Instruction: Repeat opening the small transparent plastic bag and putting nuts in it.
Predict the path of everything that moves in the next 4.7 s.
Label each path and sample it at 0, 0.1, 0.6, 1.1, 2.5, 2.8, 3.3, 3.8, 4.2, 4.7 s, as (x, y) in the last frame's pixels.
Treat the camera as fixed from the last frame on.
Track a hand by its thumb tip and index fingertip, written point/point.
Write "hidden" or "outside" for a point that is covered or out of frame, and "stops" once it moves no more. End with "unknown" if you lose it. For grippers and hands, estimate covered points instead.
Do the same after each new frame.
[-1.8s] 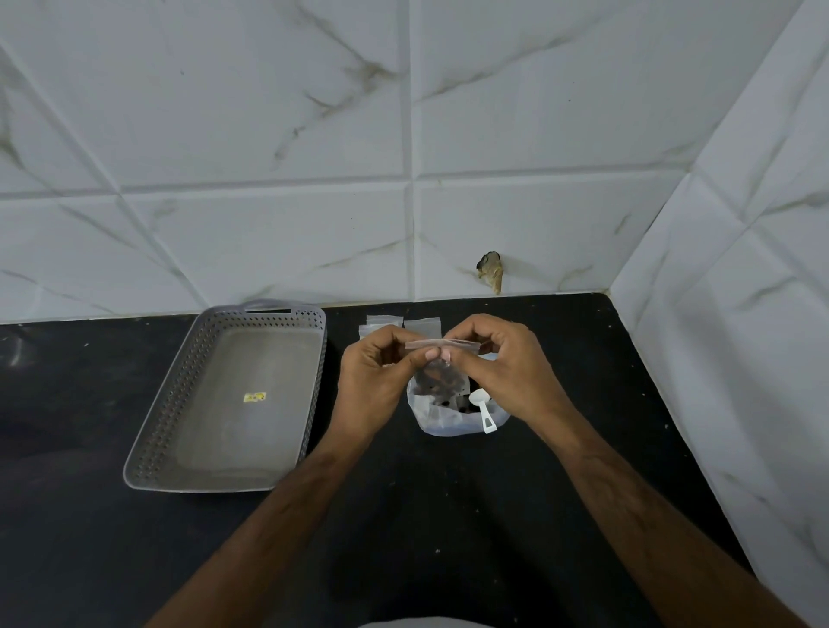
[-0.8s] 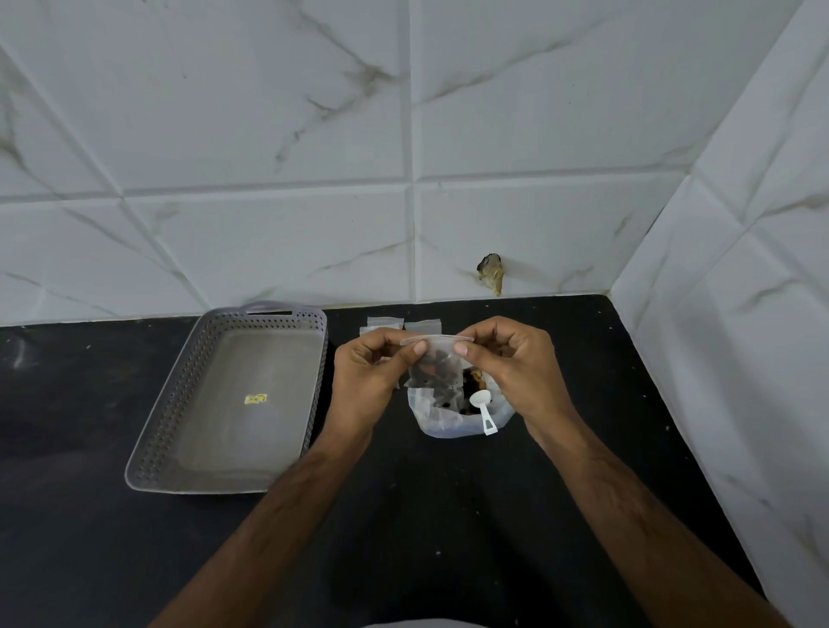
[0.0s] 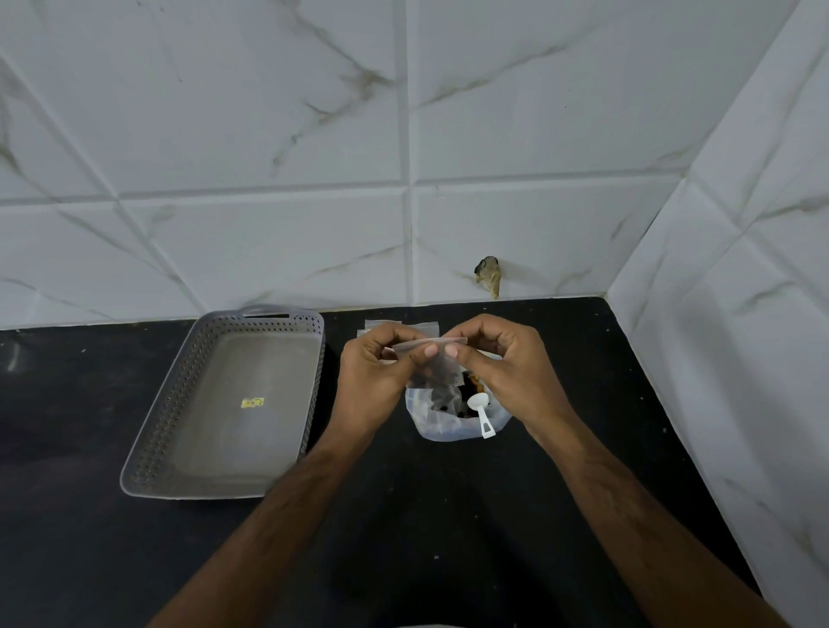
small filled zip bag of nuts: (435, 364) (436, 365) (447, 352) (440, 346) (431, 341) (433, 340) (432, 322) (435, 339) (425, 352) (380, 361)
left hand: (434, 345)/(430, 342) (436, 346)/(433, 344) (430, 335)/(426, 330) (419, 323)/(408, 329) (421, 313)/(418, 308) (426, 316)/(426, 308) (412, 306)/(411, 303) (425, 313)/(420, 315) (405, 329)/(399, 322) (360, 348)/(367, 347)
right hand: (449, 348)/(447, 343) (450, 348)/(448, 343) (460, 335)/(460, 332) (456, 323)/(460, 321) (441, 314)/(442, 309) (443, 315)/(442, 310) (449, 313)/(447, 306) (443, 317)/(447, 317) (444, 331)/(444, 322) (403, 352)/(402, 350)

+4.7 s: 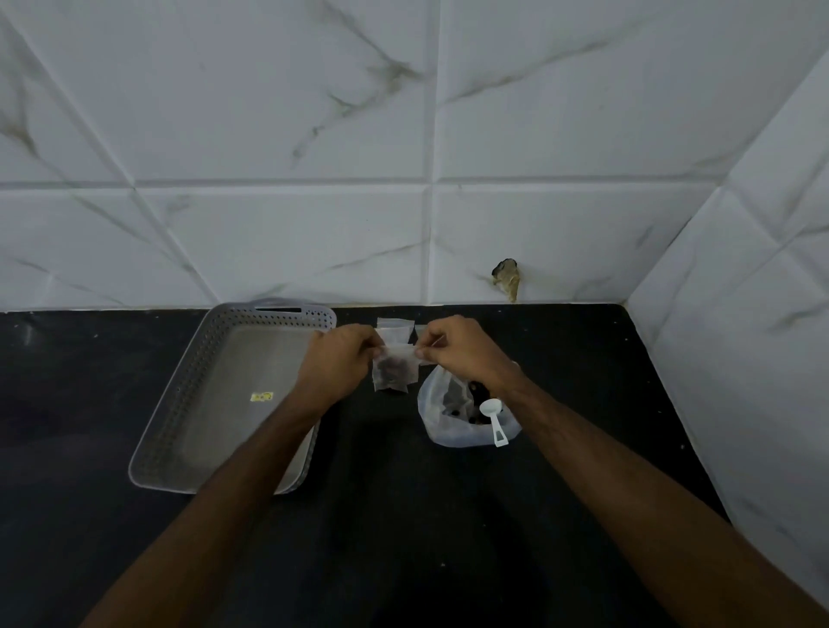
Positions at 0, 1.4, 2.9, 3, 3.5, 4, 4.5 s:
small filled zip bag of nuts: (395, 365) (395, 377) (392, 386) stops
small transparent zip bag: hidden (432, 342) (442, 457) (446, 450) (453, 441) (454, 447) (458, 447)
left hand: (373, 349)/(381, 348) (397, 358)/(401, 353) (449, 444)/(443, 421) (448, 440)/(431, 409) (450, 437)/(444, 448) (437, 447)/(423, 454) (450, 456)/(435, 454)
right hand: (417, 355)/(416, 353) (443, 346)/(461, 320) (468, 444)/(463, 445) (469, 440)/(465, 440) (462, 434)/(455, 434) (476, 437)/(480, 436) (473, 443)/(480, 433)

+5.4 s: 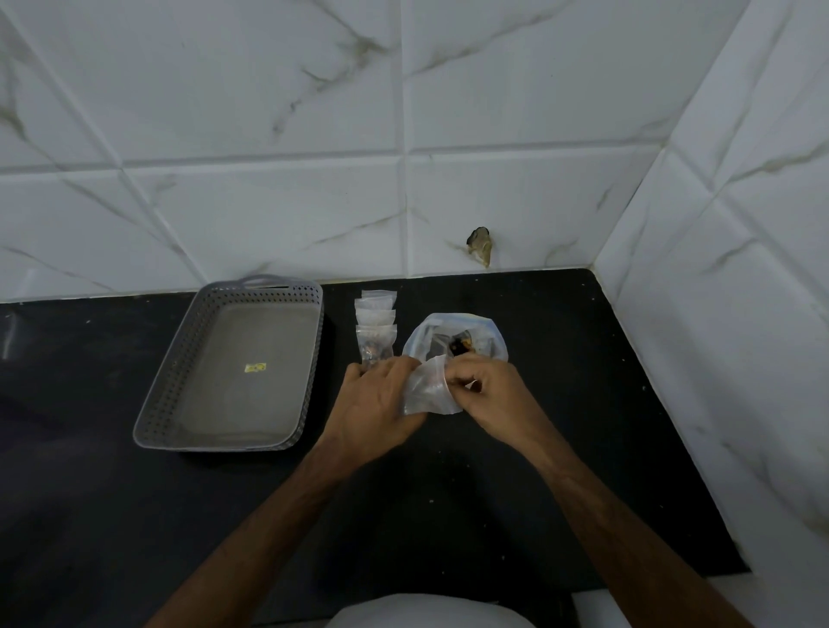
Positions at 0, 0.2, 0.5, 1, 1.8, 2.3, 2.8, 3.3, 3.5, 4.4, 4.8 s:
small transparent zip bag: (430, 388) (431, 389) (427, 388) (409, 403) (384, 423) stops
white plastic measuring spoon: (471, 366) (471, 366) (471, 366) (471, 366) (472, 369) (490, 344) (493, 348) (499, 362) (496, 363) (485, 368) (486, 365)
large open plastic bag of nuts: (455, 343) (455, 343) (455, 343) (455, 343) (455, 343) (459, 349) (474, 369) stops
left hand: (430, 408)/(420, 373) (428, 411)/(418, 374) (440, 412)/(421, 359) (423, 423)/(406, 394) (402, 442)/(378, 397) (441, 348)/(420, 313) (455, 356)/(442, 351) (471, 357)/(450, 333) (466, 352)/(450, 343) (450, 350)/(442, 354) (454, 350)/(457, 352)
right hand: (446, 385)/(430, 382) (450, 389)/(429, 380) (439, 399)/(425, 380) (442, 394)/(436, 398) (474, 384)/(488, 379) (502, 346)/(494, 341) (501, 347)/(496, 343) (499, 365)/(498, 365) (499, 367)/(499, 370) (495, 374)/(493, 371) (503, 369)/(500, 365)

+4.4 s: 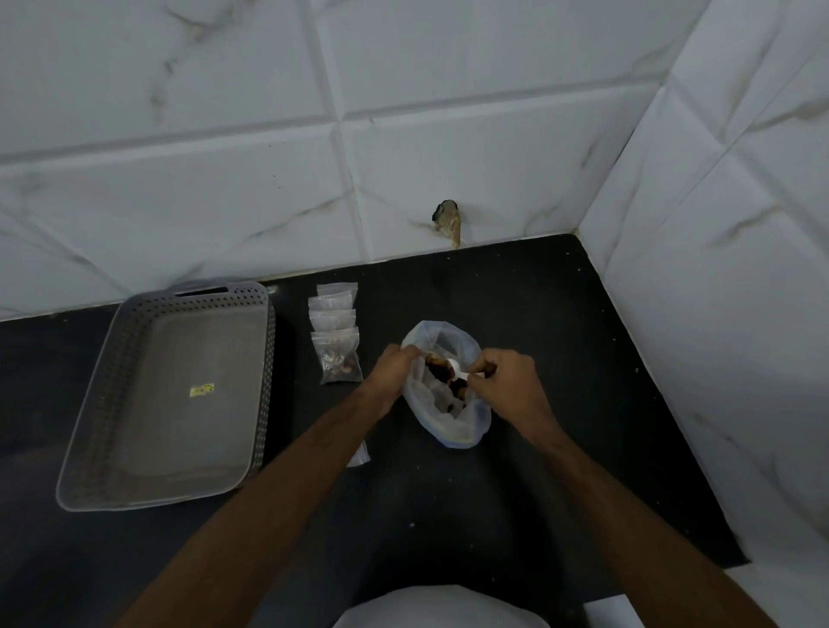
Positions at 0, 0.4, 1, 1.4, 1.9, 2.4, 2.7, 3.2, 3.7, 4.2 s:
small transparent zip bag: (359, 454) (359, 454) (359, 454) (359, 454) (349, 445) (351, 438) (356, 409) (378, 386) (377, 377) (372, 372)
white plastic measuring spoon: (461, 373) (462, 368) (462, 367) (455, 367) (456, 374) (434, 381) (420, 382) (407, 378) (375, 384) (385, 377)
large open plastic bag of nuts: (446, 386) (445, 387) (437, 391) (433, 388) (424, 395) stops
left hand: (421, 353)/(413, 355) (425, 354)/(429, 356) (417, 367)/(409, 343) (415, 357)/(404, 334) (370, 438)/(352, 387) (358, 461)/(341, 411) (371, 434)/(348, 395) (401, 406)/(369, 367) (407, 389)/(372, 362) (400, 384)/(370, 356)
right hand: (473, 378)/(471, 376) (482, 371)/(478, 367) (483, 375)/(480, 369) (479, 376)/(474, 369) (480, 381)/(476, 374) (462, 386)/(456, 381) (450, 388)/(443, 382) (441, 379)/(434, 375) (419, 395)/(413, 390) (429, 379)/(419, 374)

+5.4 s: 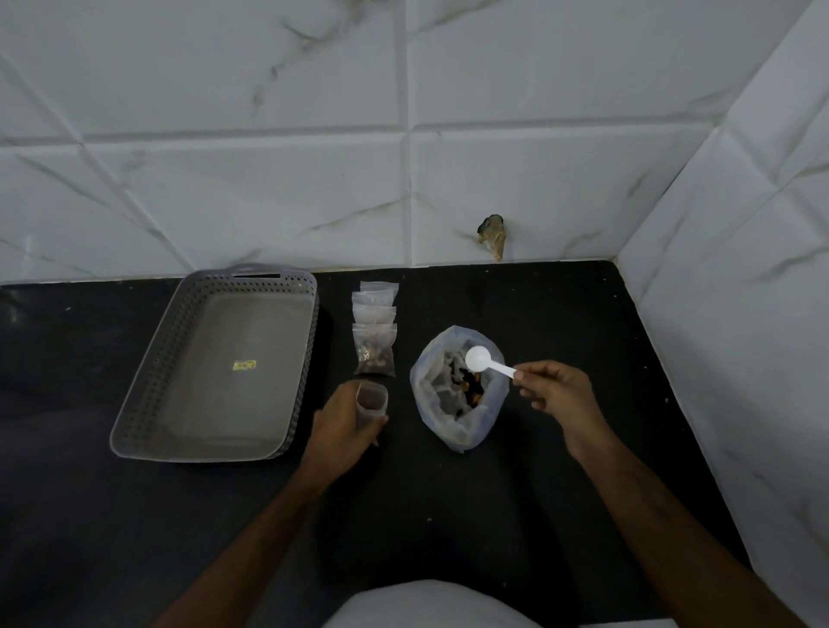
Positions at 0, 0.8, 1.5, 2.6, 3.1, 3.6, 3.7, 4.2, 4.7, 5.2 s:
white plastic measuring spoon: (491, 364) (487, 373) (509, 386) (485, 384) (506, 392) (492, 399) (494, 391) stops
large open plastic bag of nuts: (460, 388) (460, 388) (471, 390) (466, 390) (480, 378) (476, 380) (475, 377) (479, 376) (481, 376) (487, 375)
left hand: (384, 418)/(373, 393) (408, 400)/(390, 355) (444, 368)/(440, 349) (467, 350)/(469, 341) (469, 402)/(457, 421) (462, 387)/(450, 393) (462, 387)/(446, 387) (459, 384)/(441, 370) (461, 393)/(460, 380) (460, 378)/(454, 370)
right hand: (517, 377)/(514, 369) (509, 376)/(505, 372) (518, 394)/(516, 393) (506, 391)/(496, 389) (512, 401)/(513, 403) (500, 404)/(499, 403) (501, 398)/(501, 396) (494, 400)/(494, 400) (501, 402)/(498, 401) (513, 393)/(504, 390)

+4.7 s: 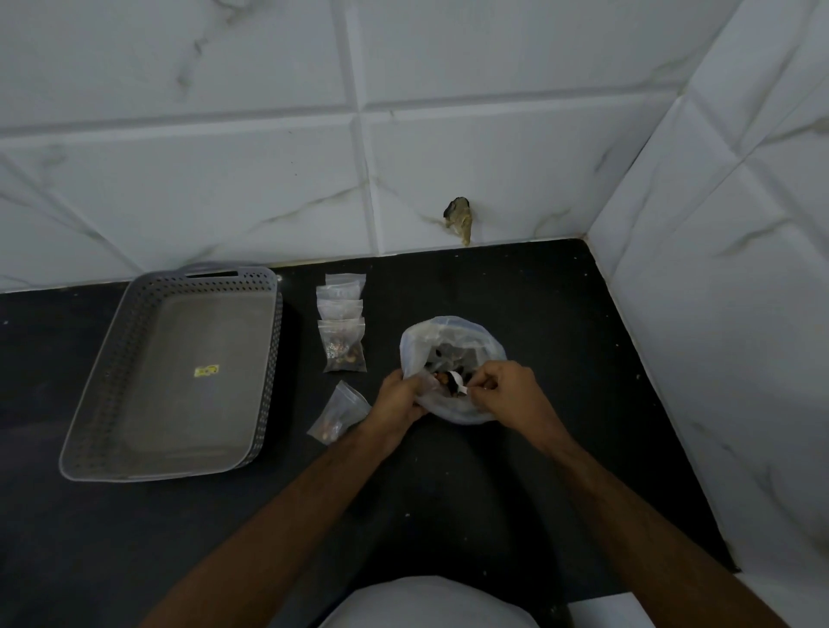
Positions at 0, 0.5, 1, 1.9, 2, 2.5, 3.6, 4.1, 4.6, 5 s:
small transparent zip bag: (339, 413) (339, 413) (339, 413) (343, 411) (346, 409) (364, 403) (374, 375) (374, 376) (338, 428) (345, 422)
white plastic measuring spoon: (461, 385) (465, 380) (471, 379) (459, 373) (458, 373) (435, 373) (386, 365) (411, 342) (456, 361) (467, 364)
large open plastic bag of nuts: (451, 369) (457, 367) (459, 369) (430, 371) stops
left hand: (433, 386)/(432, 372) (431, 370)/(426, 362) (432, 373)/(413, 346) (361, 435)/(325, 379) (364, 429)/(328, 386) (377, 408)/(371, 380) (404, 380)/(384, 354) (393, 388)/(378, 355) (349, 444)/(330, 395) (365, 429)/(342, 384)
right hand: (475, 392)/(472, 391) (486, 382)/(477, 379) (497, 383)/(488, 381) (486, 378)/(474, 375) (484, 378)/(473, 376) (465, 376)/(453, 374) (415, 363)/(414, 368) (446, 352)/(439, 341) (479, 367)/(475, 358) (486, 372)/(482, 362)

